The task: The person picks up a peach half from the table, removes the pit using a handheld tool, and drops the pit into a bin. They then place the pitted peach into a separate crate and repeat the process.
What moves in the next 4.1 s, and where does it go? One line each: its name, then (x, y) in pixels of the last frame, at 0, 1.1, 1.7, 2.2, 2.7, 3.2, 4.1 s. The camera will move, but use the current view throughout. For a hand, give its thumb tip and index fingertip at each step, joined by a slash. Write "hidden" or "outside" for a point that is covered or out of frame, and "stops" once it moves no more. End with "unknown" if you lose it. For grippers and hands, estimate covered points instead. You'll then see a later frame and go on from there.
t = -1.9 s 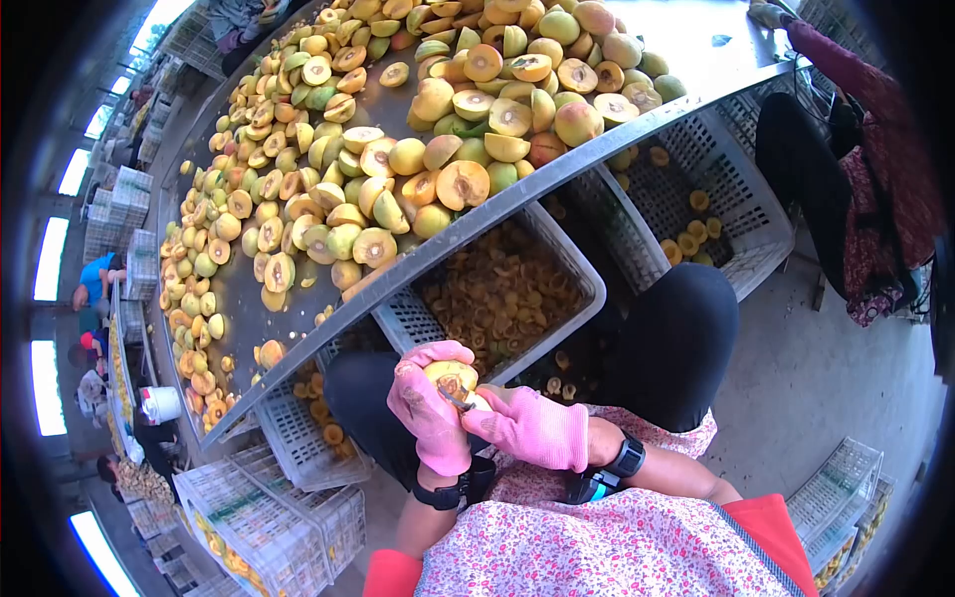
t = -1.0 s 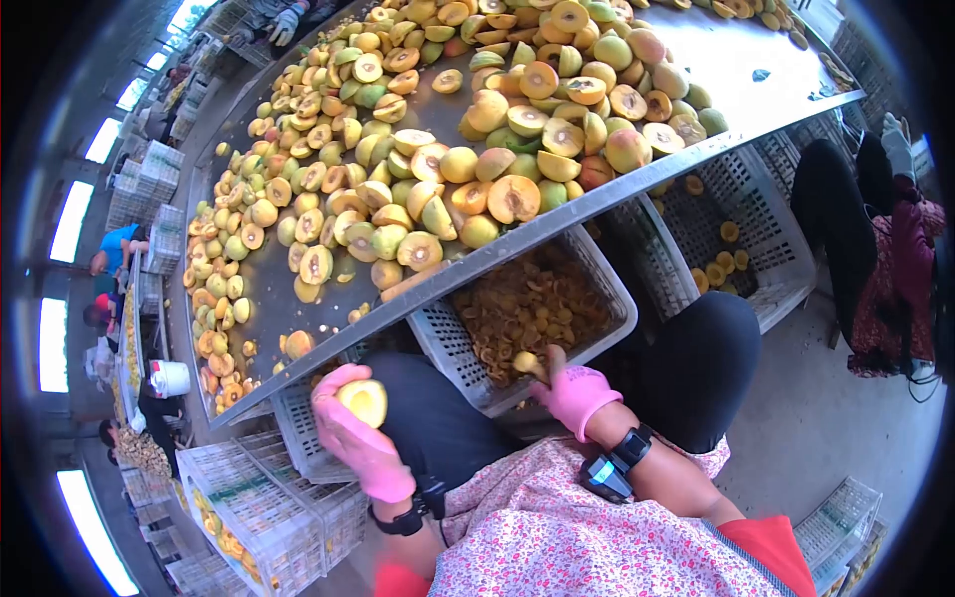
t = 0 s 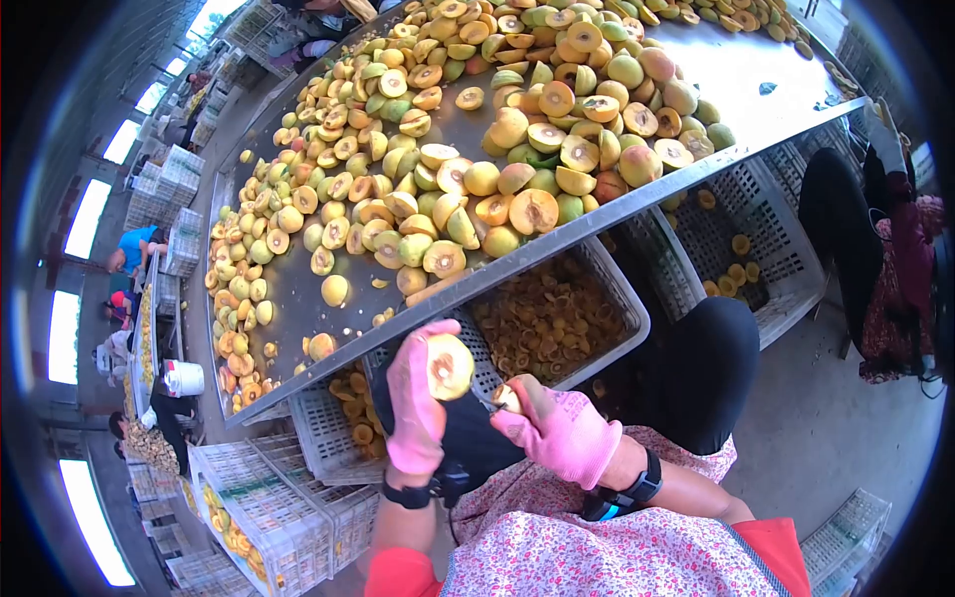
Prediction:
metal loop pitting tool: (503, 397) (509, 424) (508, 423) (558, 383) (549, 386) (515, 381) (520, 393)
yellow peach half: (446, 366) (507, 402) (502, 395) (330, 402) hidden hidden hidden
yellow-green peach half: (416, 249) (416, 249) (416, 249) (416, 249) (423, 231) (497, 356) (503, 376)
left hand: (407, 337)/(451, 329) (472, 380)/(512, 376) (451, 363)/(515, 368) (324, 384)/(309, 372) (454, 269)/(434, 246) (460, 340)/(494, 324) (448, 369)/(499, 338)
right hand: (494, 419)/(510, 399) (509, 444)/(512, 448) (519, 431)/(522, 466) (559, 401)/(574, 370) (545, 402)/(560, 389) (507, 409)/(526, 379) (510, 417)/(530, 398)

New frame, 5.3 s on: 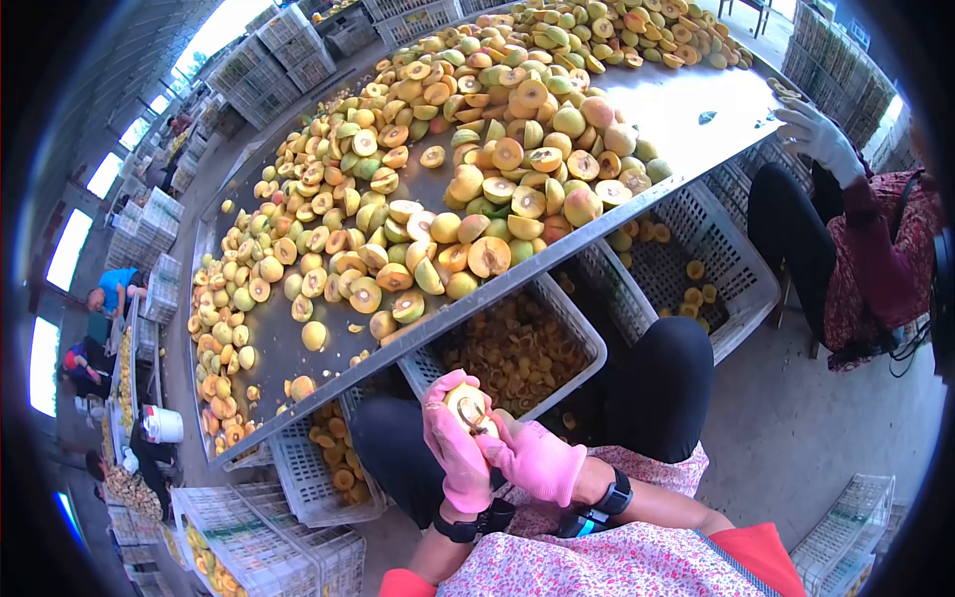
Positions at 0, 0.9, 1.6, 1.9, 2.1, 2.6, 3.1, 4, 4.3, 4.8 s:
metal loop pitting tool: (480, 424) (469, 436) (464, 423) (453, 423) (457, 427) (477, 426) (486, 427) (487, 417) (537, 396) (517, 393)
yellow-green peach half: (466, 406) (451, 416) (440, 408) (439, 411) (439, 415) (466, 414) (479, 416) (465, 373) (417, 380) hidden
left hand: (433, 405)/(456, 379) (402, 394)/(458, 392) (399, 384)/(455, 389) (410, 378)/(457, 400) (415, 381)/(457, 406) (441, 375)/(483, 407) (455, 377)/(498, 411) (424, 343)/(471, 348) (372, 362)/(418, 356) (374, 305)/(365, 276)
right hand: (478, 437)/(480, 423) (464, 451)/(470, 433) (458, 435)/(463, 441) (456, 432)/(475, 456) (459, 435)/(479, 459) (477, 435)/(497, 460) (493, 433)/(504, 463) (492, 432)/(496, 455) (533, 406)/(549, 386) (515, 406)/(523, 392)

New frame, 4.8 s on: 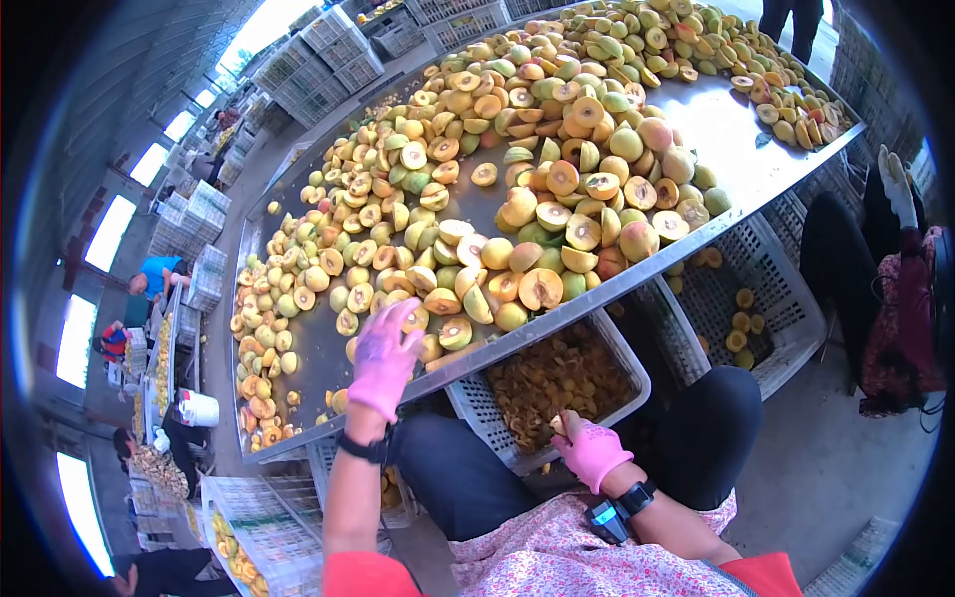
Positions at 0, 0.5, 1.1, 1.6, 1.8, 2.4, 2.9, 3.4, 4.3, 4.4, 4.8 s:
metal loop pitting tool: (558, 425) (541, 428) (498, 451) (506, 455) (513, 455) (508, 460) (508, 458) (495, 468) (502, 465) (499, 464) (535, 427)
orange peach half: (442, 301) (398, 344) (487, 431) (493, 434) (499, 436) (492, 441) (498, 441) (494, 454) (505, 447) (502, 448) (491, 394)
left hand: (421, 334)/(412, 304) (379, 340)/(402, 325) (443, 424)/(482, 410) (459, 419)/(492, 414) (470, 415)/(501, 416) (462, 433)/(491, 416) (468, 417)/(500, 422) (461, 434)/(502, 440) (479, 417)/(515, 435) (474, 422)/(514, 436) (452, 385)/(488, 367)
right hand: (555, 439)/(564, 424) (538, 442)/(549, 433) (490, 470)/(516, 460) (497, 474)/(520, 466) (503, 471)/(526, 468) (500, 470)/(517, 468) (497, 472)/(511, 464) (495, 478)/(506, 499) (502, 470)/(512, 497) (503, 471)/(512, 501) (547, 427)/(531, 457)

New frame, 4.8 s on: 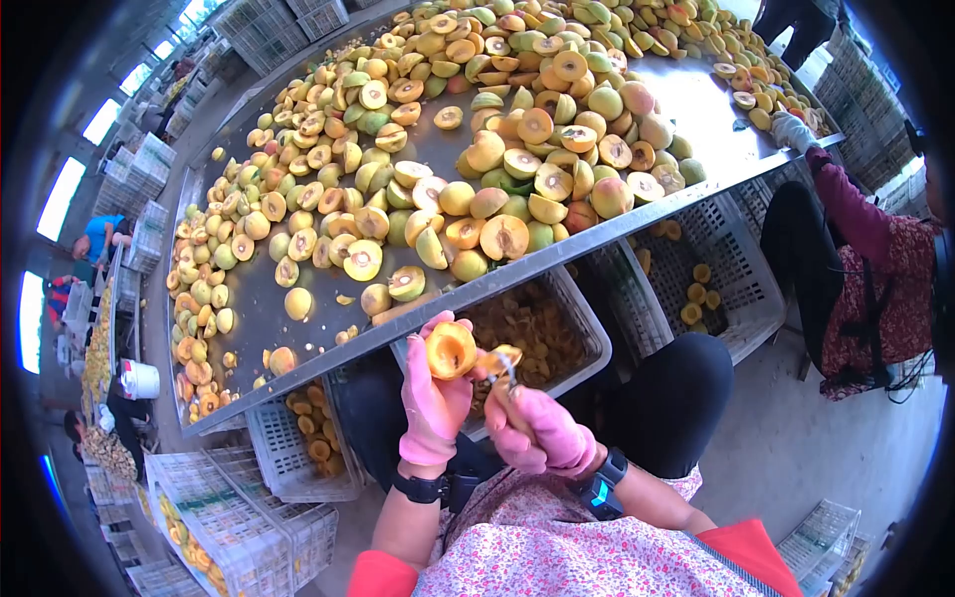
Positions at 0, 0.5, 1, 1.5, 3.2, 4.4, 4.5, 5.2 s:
metal loop pitting tool: (504, 388) (493, 379) (492, 394) (485, 398) hidden (490, 379) (491, 385) (488, 403)
orange peach half: (449, 351) (457, 357) (478, 359) (449, 357) hidden hidden hidden hidden
yellow peach half: (363, 260) (363, 260) (363, 260) (363, 260) hidden (471, 363) (472, 367) (487, 386)
left hand: (407, 339)/(447, 319) (444, 343)/(453, 324) (452, 345)/(477, 324) (424, 356)/(441, 324) unknown
right hand: (519, 388)/(499, 422) (487, 394)/(502, 398) (485, 407)/(487, 399) (489, 414)/(505, 406) unknown

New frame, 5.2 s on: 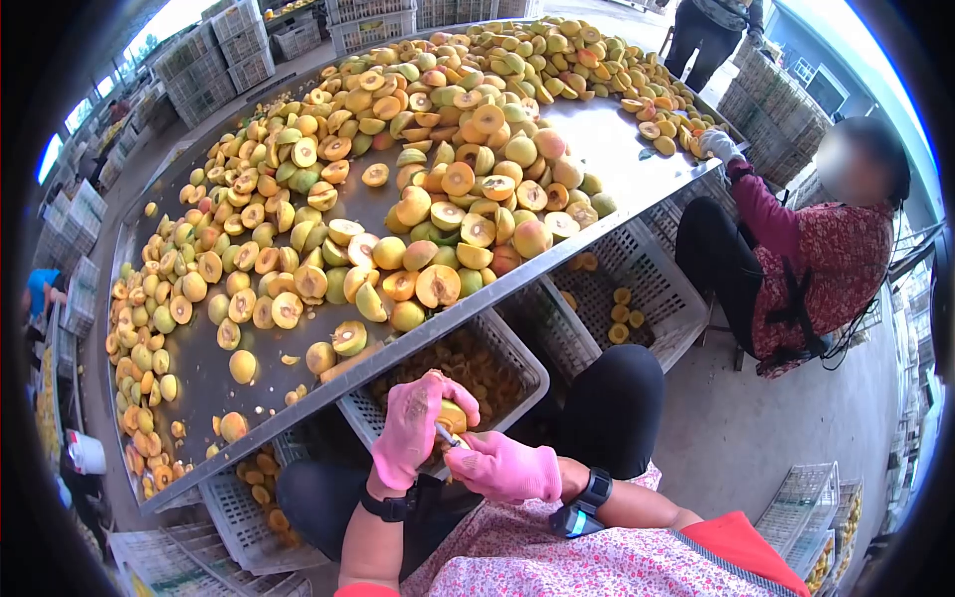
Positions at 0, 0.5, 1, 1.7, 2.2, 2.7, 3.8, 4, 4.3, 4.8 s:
metal loop pitting tool: (449, 439) (441, 451) (455, 454) (410, 465) (451, 402) (428, 422) (436, 455) (434, 461) (422, 459) (425, 475)
yellow peach half: (451, 418) (437, 429) (430, 407) (363, 443) hidden hidden hidden hidden hidden hidden
small yellow peach half: (242, 366) (242, 366) (242, 366) (242, 366) (242, 366) (271, 376) (420, 448) (420, 454) (403, 446) (412, 458)
left hand: (438, 377)/(466, 413) (399, 382)/(458, 423) (384, 375)/(431, 374) (304, 432)/(343, 417) (225, 433)/(209, 422) (252, 354)/(281, 356) (375, 418)/(427, 430) (386, 410)/(437, 445) (373, 440)/(396, 414) (354, 416)/(412, 446)
right hand: (447, 452)/(459, 477) (446, 462)/(451, 489) (462, 474)/(451, 477) (414, 490)/(398, 442) (439, 429)/(446, 389) (431, 446)/(430, 432) (442, 474)/(455, 455) (440, 480)/(453, 460) (423, 479)/(437, 466) (420, 496)/(422, 493)

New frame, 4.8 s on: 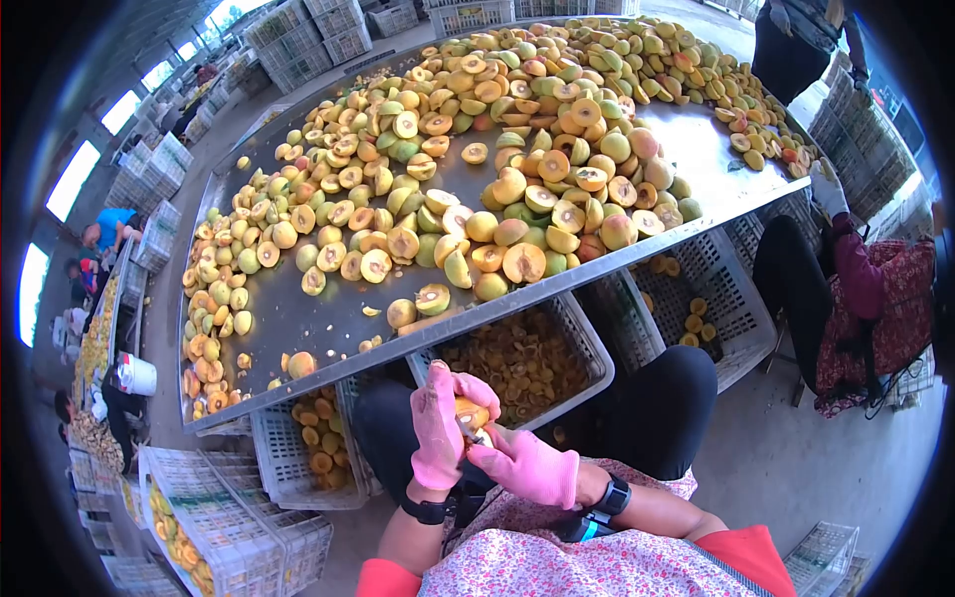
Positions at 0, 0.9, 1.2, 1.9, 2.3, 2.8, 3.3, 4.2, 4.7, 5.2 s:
metal loop pitting tool: (477, 434) (539, 415) (529, 374) (510, 398) (513, 400) (512, 407) (503, 405) (487, 439) (485, 421) (494, 413)
yellow-green peach half: (457, 270) (457, 270) (455, 267) (495, 385) (501, 386) (503, 390) (488, 391) (476, 420) (475, 412) (497, 406)
left hand: (426, 364)/(473, 402) (427, 294)/(409, 272) (463, 249)/(445, 236) (451, 356)/(498, 355) (471, 366)/(501, 362) (474, 354)/(510, 370) (442, 370)/(485, 367) (433, 394)/(478, 406) (424, 378)/(481, 386) (476, 363)/(502, 393)
right hand: (468, 452)/(471, 452) (533, 421)/(549, 398) (527, 390)/(537, 384) (504, 419)/(526, 412) (505, 417)/(526, 412) (505, 427)/(525, 415) (495, 427)/(515, 409) (479, 451)/(489, 459) (489, 431)/(491, 459) (496, 420)/(504, 455)

